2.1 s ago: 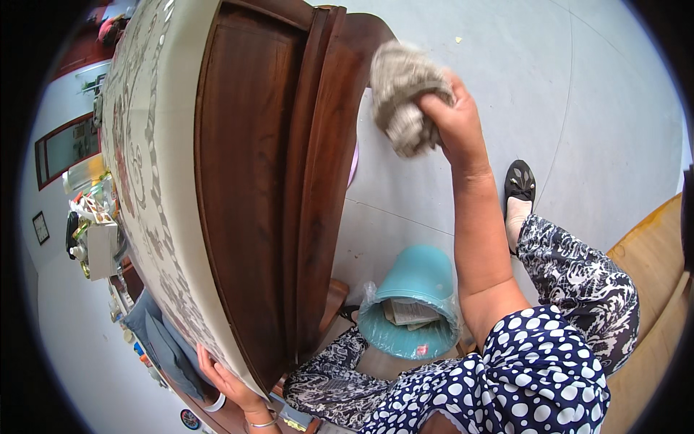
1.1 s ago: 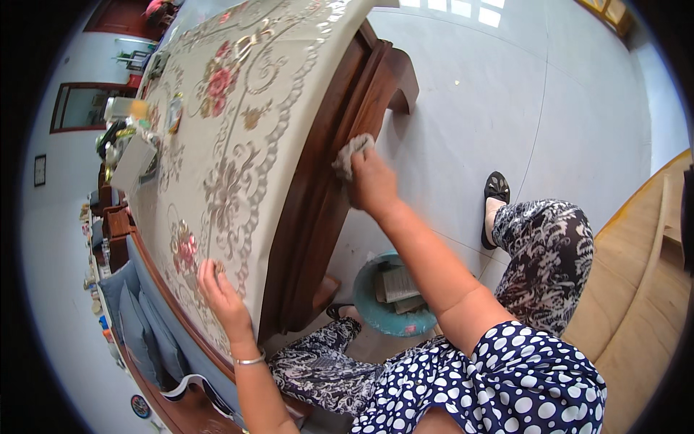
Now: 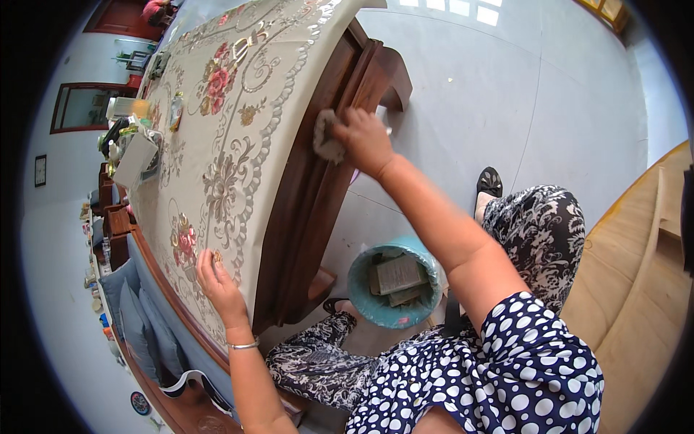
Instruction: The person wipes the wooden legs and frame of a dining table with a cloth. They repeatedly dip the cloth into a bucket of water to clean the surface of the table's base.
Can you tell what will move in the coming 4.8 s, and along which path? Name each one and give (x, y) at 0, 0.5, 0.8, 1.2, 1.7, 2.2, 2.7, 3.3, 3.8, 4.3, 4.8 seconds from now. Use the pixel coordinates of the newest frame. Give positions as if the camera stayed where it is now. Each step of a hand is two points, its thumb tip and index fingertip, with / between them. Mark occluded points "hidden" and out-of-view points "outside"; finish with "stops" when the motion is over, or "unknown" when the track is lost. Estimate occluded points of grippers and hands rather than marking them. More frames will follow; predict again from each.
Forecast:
grey-beige cleaning cloth: (329, 136) (353, 66) (335, 114) (307, 192) (280, 300) (303, 215) (356, 71) (340, 112) (287, 257) (278, 298) (306, 194)
left hand: (217, 265)/(208, 251) (215, 270)/(207, 257) (217, 265)/(208, 251) (223, 257)/(211, 245) (223, 250)/(212, 238) (217, 256)/(208, 243) (213, 266)/(205, 251) (219, 260)/(207, 247) (219, 251)/(206, 240) (216, 251)/(202, 241) (210, 257)/(199, 244)
right hand: (343, 141)/(336, 135) (363, 68)/(359, 64) (345, 121)/(339, 113) (318, 201)/(315, 195) (284, 311)/(279, 304) (316, 214)/(312, 212) (371, 75)/(358, 63) (355, 117)/(341, 105) (301, 263)/(293, 255) (288, 307)/(281, 301) (323, 192)/(313, 189)

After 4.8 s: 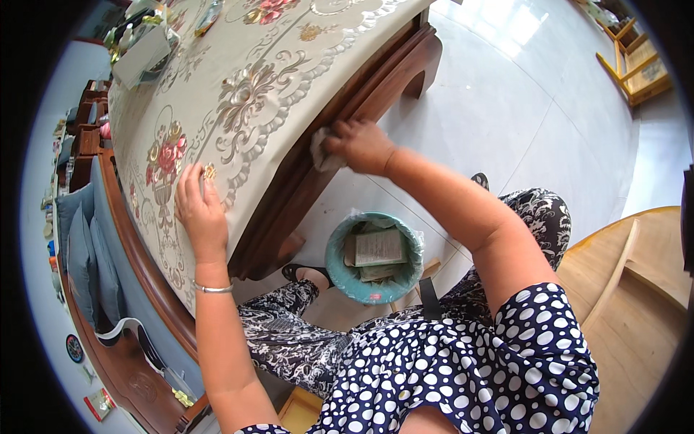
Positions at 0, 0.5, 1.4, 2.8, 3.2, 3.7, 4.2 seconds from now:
grey-beige cleaning cloth: (324, 150) (433, 45) (316, 164) (409, 80) (423, 76) (441, 73) (449, 53)
teal plastic bin with liner: (374, 257) (374, 257) (374, 257) (374, 257) (374, 257) (363, 257) (416, 217)
left hand: (206, 183)/(198, 165) (202, 186)/(195, 168) (213, 175)/(201, 157) (201, 179)/(186, 169) (229, 196)/(227, 186) (336, 270)/(333, 267) (360, 193)/(339, 175)
right hand: (341, 153)/(332, 148) (432, 42)/(434, 28) (330, 176)/(321, 163) (423, 98)/(417, 77) (436, 93)/(434, 73) (457, 88)/(452, 71) (461, 60)/(460, 35)

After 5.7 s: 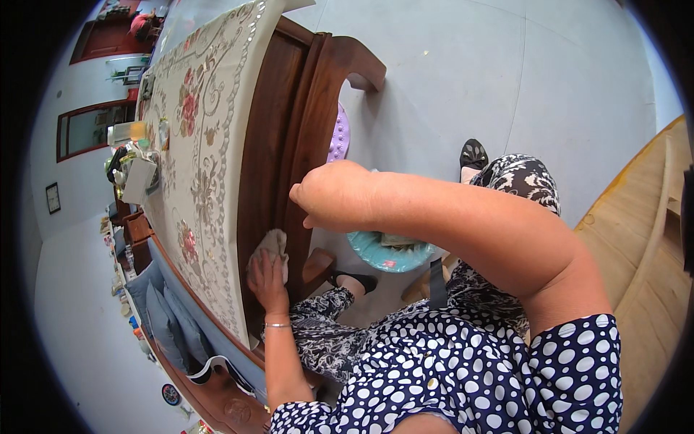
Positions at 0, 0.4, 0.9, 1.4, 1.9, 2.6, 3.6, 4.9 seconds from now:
grey-beige cleaning cloth: (273, 250) (274, 141) (292, 49) (290, 125) (276, 264) (283, 251) (315, 70) (282, 284)
left hand: (276, 271)/(277, 257) (278, 167)/(278, 147) (293, 71)/(295, 51) (292, 149)/(292, 134) (281, 285)/(279, 273) (289, 275)/(289, 255) (312, 92)/(319, 75) (294, 299)/(288, 284)
right hand: (314, 227)/(316, 204) (319, 228)/(323, 210) (321, 217)/(320, 204) (330, 200)/(329, 193) (319, 209)/(320, 192) (345, 225)/(342, 220) (348, 206)/(342, 199) (352, 193)/(346, 185)

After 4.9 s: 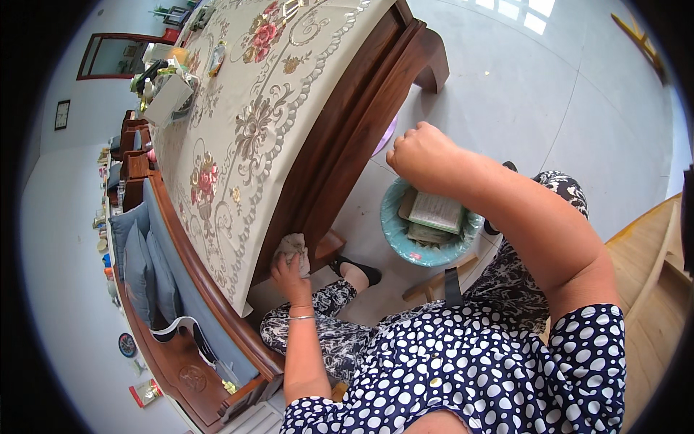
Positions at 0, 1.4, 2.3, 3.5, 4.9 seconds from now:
grey-beige cleaning cloth: (291, 253) (413, 40) (314, 222) (358, 128) (337, 180)
left hand: (298, 272)/(298, 254) (407, 55)/(416, 46) (319, 247)/(318, 226) (356, 156)/(363, 135) (340, 205)/(339, 187)
right hand: (414, 171)/(408, 162) (431, 193)/(420, 175) (427, 168)/(423, 159) (435, 202)/(422, 185) (436, 191)/(428, 180)

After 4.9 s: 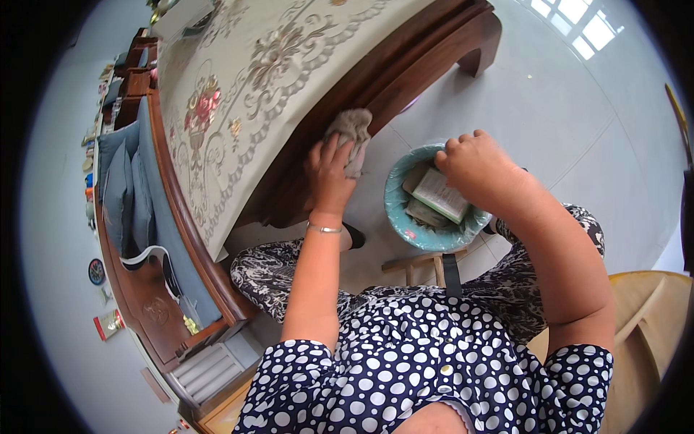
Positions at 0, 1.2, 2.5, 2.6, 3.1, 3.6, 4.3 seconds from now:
grey-beige cleaning cloth: (350, 136) (348, 134) outside outside (470, 4) outside (465, 6)
left hand: (347, 163)/(351, 144) (354, 155)/(349, 140) outside outside (461, 13)/(464, 9) (430, 9)/outside (453, 18)/(459, 8)
right hand: (458, 179)/(452, 165) (446, 198)/(438, 178) (435, 198)/(433, 172) (437, 198)/(435, 172) (439, 194)/(440, 165) (442, 186)/(442, 154) (434, 197)/(436, 162)

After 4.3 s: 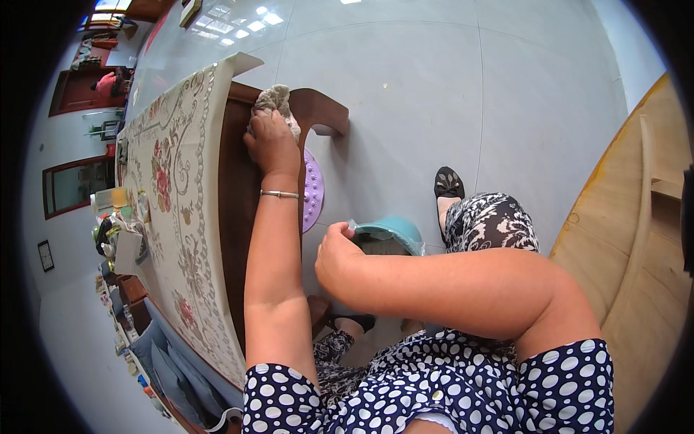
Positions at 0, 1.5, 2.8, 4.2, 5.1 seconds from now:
grey-beige cleaning cloth: (275, 107) (279, 102) (263, 104) (275, 153) (288, 309)
left hand: (276, 127)/(274, 113) (278, 123)/(277, 116) (257, 125)/(255, 117) (282, 177)/(261, 149) (301, 322)/(280, 317)
right hand: (354, 290)/(341, 259) (355, 275)/(344, 253) (341, 264)/(333, 246) (352, 256)/(340, 238) (359, 236)/(347, 218)

